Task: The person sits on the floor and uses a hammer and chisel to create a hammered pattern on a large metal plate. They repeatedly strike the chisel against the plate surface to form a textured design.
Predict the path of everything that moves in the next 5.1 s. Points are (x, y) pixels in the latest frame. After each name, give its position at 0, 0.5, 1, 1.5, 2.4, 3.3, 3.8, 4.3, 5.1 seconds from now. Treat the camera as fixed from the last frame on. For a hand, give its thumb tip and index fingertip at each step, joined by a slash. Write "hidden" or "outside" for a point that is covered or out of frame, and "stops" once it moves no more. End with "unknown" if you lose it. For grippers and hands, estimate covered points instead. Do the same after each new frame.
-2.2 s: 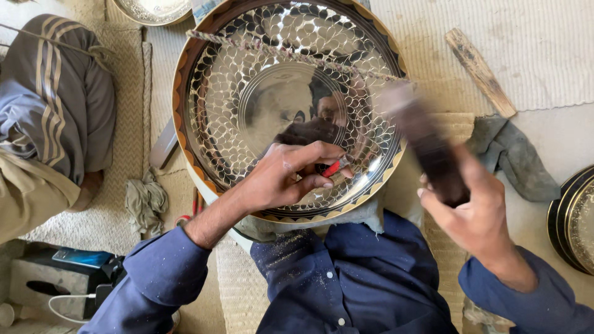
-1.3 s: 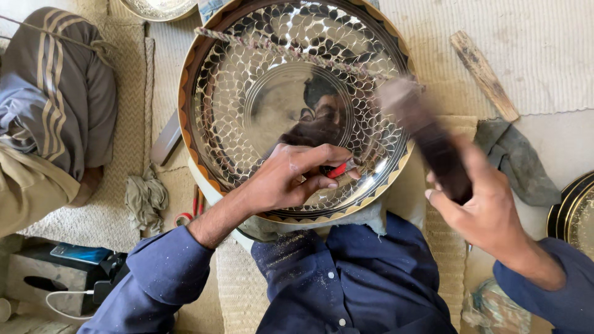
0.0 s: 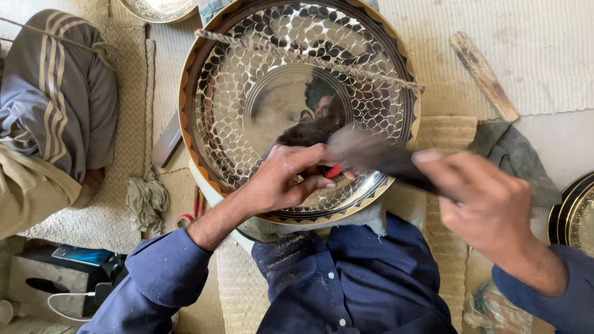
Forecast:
dark wooden mallet stick: (399, 163) (497, 121) (410, 144) (445, 126) (401, 144) (400, 137) (397, 147) (398, 146) (420, 133)
right hand: (441, 186)/(449, 148) (480, 162)/(538, 126) (441, 177)/(451, 125) (444, 170)/(483, 111) (446, 177)/(431, 128) (437, 168)/(448, 111) (442, 178)/(425, 128) (446, 176)/(425, 126) (433, 182)/(425, 131)

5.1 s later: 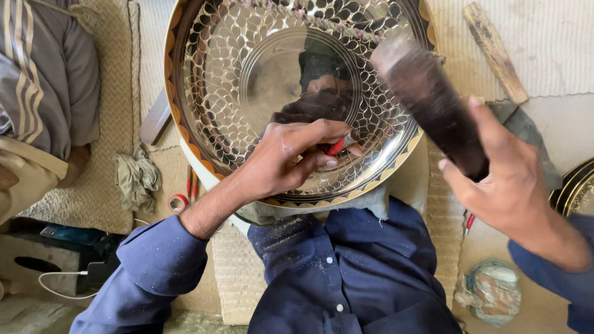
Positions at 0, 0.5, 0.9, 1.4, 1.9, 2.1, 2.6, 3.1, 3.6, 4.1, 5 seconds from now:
dark wooden mallet stick: (436, 109) (551, 136) (407, 127) (444, 125) (431, 124) (415, 113) (405, 131) (408, 129) (407, 123) (407, 127) (570, 130)
right hand: (446, 164)/(444, 106) (480, 141)/(506, 140) (446, 143)/(450, 93) (408, 174)/(440, 145) (454, 161)/(462, 118) (455, 157)/(433, 112) (450, 149)/(446, 97) (452, 153)/(453, 95) (452, 154)/(448, 97) (452, 153)/(442, 102) (506, 131)/(530, 134)

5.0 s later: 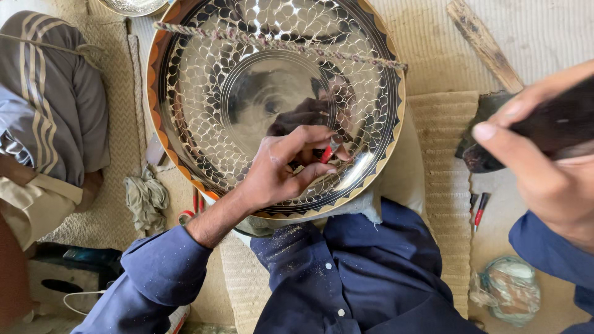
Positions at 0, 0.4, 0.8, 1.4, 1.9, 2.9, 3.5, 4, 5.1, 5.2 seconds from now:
dark wooden mallet stick: (548, 123) (391, 131) (393, 136) (399, 136) (424, 112) (407, 135) (393, 134) (395, 121) (466, 96) (462, 93)
right hand: (485, 129)/(508, 130) (442, 150)/(429, 100) (447, 155)/(434, 100) (450, 157)/(444, 103) (446, 155)/(443, 96) (458, 159)/(441, 109) (452, 147)/(440, 124) (435, 154)/(428, 98) (445, 152)/(445, 106) (451, 150)/(445, 111)

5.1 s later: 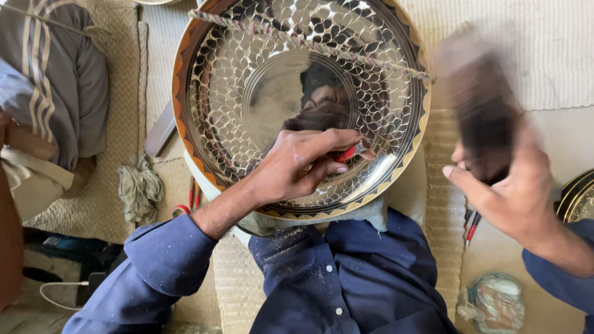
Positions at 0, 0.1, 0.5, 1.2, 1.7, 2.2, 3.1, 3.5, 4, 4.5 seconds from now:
dark wooden mallet stick: (481, 111) (478, 109) (441, 129) (490, 135) (574, 114) (426, 90) (416, 95) (457, 83) (429, 91) (408, 122)
small red-handled chisel: (348, 153) (349, 153) (321, 128) (335, 131) (334, 138) (338, 136) (341, 137) (344, 136) (342, 139) (340, 142)
left hand: (344, 168)/(356, 136) (343, 167)/(356, 137) (328, 144)/(335, 114) (336, 148)/(341, 110) (337, 154)/(339, 116) (337, 153)/(341, 119) stops
right hand: (455, 164)/(461, 119) (461, 162)/(461, 124) (441, 173)/(472, 118) (430, 182)/(462, 161) (488, 163)/(534, 138) (454, 151)/(456, 89) (467, 143)/(436, 90) (462, 145)/(474, 67) (467, 146)/(436, 92) (460, 140)/(449, 83)

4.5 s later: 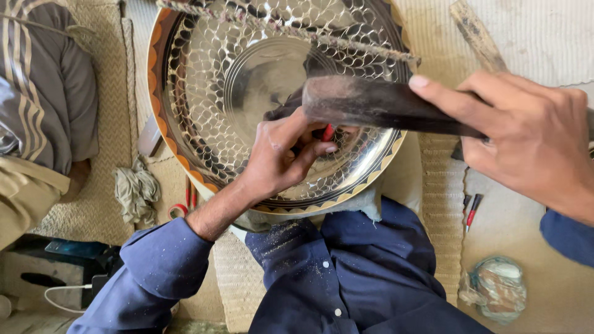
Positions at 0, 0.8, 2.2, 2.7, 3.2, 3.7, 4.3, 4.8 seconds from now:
dark wooden mallet stick: (399, 107) (426, 77) (399, 123) (434, 133) (468, 126) (541, 93) (409, 129) (417, 119)
small red-handled chisel: (329, 132) (331, 133) (329, 141) (340, 149) stops
left hand: (330, 145)/(331, 107) (330, 147)/(335, 111) (330, 153)/(337, 118) (340, 170)/(343, 129) (338, 168)/(334, 126) (337, 170)/(337, 128) (340, 170)/(342, 134) (339, 171)/(341, 129)
right hand: (454, 123)/(439, 63) (449, 142)/(449, 66) (451, 140)/(442, 100) (404, 182)/(430, 156) (443, 180)/(478, 136) (474, 152)/(502, 106) (464, 167)/(443, 100) (471, 167)/(451, 95)

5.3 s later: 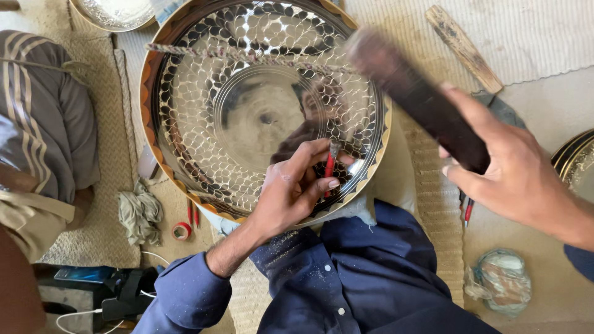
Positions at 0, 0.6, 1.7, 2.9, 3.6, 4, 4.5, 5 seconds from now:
dark wooden mallet stick: (422, 102) (406, 129) (411, 127) (392, 128) (392, 130) (389, 132) (381, 129) (383, 87)
small red-handled chisel: (330, 164) (331, 166) (330, 171) (315, 165) stops
left hand: (331, 184)/(326, 146) (332, 185)/(330, 147) (332, 186)/(332, 147) (326, 176)/(312, 148) (325, 176)/(311, 149) (323, 176)/(311, 144) (324, 177)/(313, 149) (325, 178)/(314, 144)
right hand: (448, 165)/(434, 94) (450, 172)/(423, 104) (454, 171)/(428, 107) (444, 142)/(389, 93) (447, 139)/(384, 95) (449, 147)/(382, 100) (443, 150)/(386, 95) (435, 147)/(389, 70)

